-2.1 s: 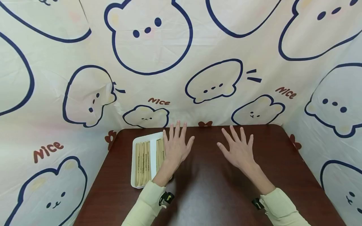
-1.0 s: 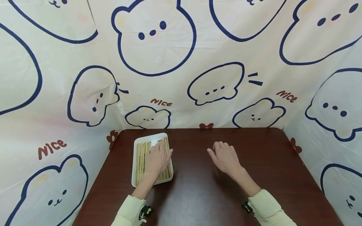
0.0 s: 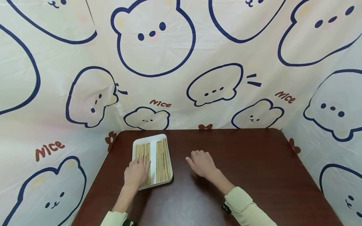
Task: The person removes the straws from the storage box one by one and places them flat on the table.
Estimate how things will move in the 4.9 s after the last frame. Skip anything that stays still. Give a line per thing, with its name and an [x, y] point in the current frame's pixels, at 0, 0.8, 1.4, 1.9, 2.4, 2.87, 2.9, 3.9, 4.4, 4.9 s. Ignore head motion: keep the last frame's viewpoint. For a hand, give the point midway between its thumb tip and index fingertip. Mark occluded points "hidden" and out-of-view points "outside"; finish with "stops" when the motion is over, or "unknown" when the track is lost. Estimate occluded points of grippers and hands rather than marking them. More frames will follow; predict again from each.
white plastic storage tray: [152, 161] [152, 161] [152, 161] [152, 161] [151, 161] [151, 161] [151, 161] [152, 160] [158, 157] [166, 153]
left hand: [142, 162] [134, 169] [130, 172] [127, 172] [128, 171] [128, 171] [129, 172] [130, 170] [136, 166] [143, 162]
right hand: [186, 160] [173, 163] [170, 163] [170, 165] [169, 165] [167, 165] [168, 165] [170, 164] [177, 163] [185, 161]

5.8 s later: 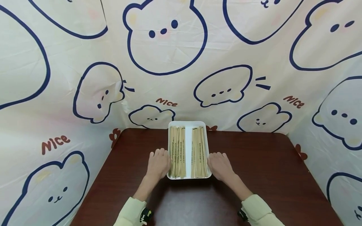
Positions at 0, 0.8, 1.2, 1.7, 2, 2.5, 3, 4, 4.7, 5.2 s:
white plastic storage tray: [188, 150] [204, 155] [211, 160] [213, 164] [214, 167] [214, 169] stops
left hand: [164, 158] [179, 163] [185, 167] [188, 171] [188, 173] [189, 175] [188, 175] [189, 175] [188, 175] [192, 175]
right hand: [207, 161] [224, 167] [230, 173] [232, 177] [233, 179] stops

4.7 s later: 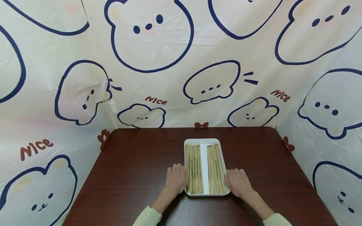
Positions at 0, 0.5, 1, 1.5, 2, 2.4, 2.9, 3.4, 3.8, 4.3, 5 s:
left hand: [180, 173] [184, 173] [188, 178] [188, 184] [192, 190] [193, 194] stops
right hand: [224, 178] [224, 178] [224, 177] [224, 178] [224, 177] [224, 178] [225, 177] [225, 178] [225, 178] [223, 171] [210, 164]

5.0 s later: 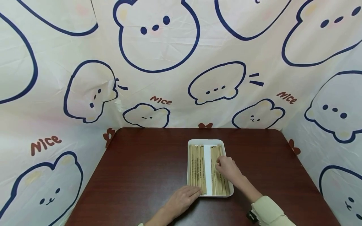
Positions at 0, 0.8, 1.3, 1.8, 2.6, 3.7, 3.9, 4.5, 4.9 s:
paper-wrapped straw: [213, 170] [213, 170] [212, 170] [212, 169] [214, 166] [230, 160] [233, 162] [243, 169] [246, 172]
right hand: [214, 164] [210, 167] [210, 169] [209, 170] [212, 166] [226, 157] [229, 159] [239, 166] [242, 170]

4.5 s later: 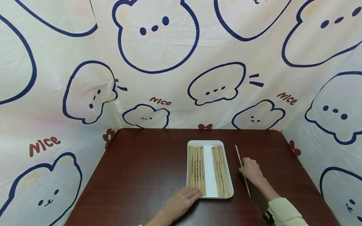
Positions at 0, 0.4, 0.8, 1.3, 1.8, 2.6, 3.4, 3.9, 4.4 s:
right hand: [239, 167] [242, 171] [242, 171] [242, 171] [237, 165] [219, 165] [214, 170] stops

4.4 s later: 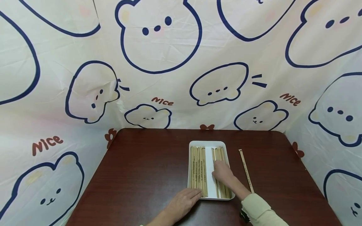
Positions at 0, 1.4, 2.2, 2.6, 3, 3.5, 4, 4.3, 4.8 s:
paper-wrapped straw: [215, 173] [222, 168] [238, 169] [244, 171] [248, 173] stops
right hand: [213, 171] [222, 168] [235, 168] [242, 171] [245, 172] [246, 173] [248, 173] [248, 170] [234, 165]

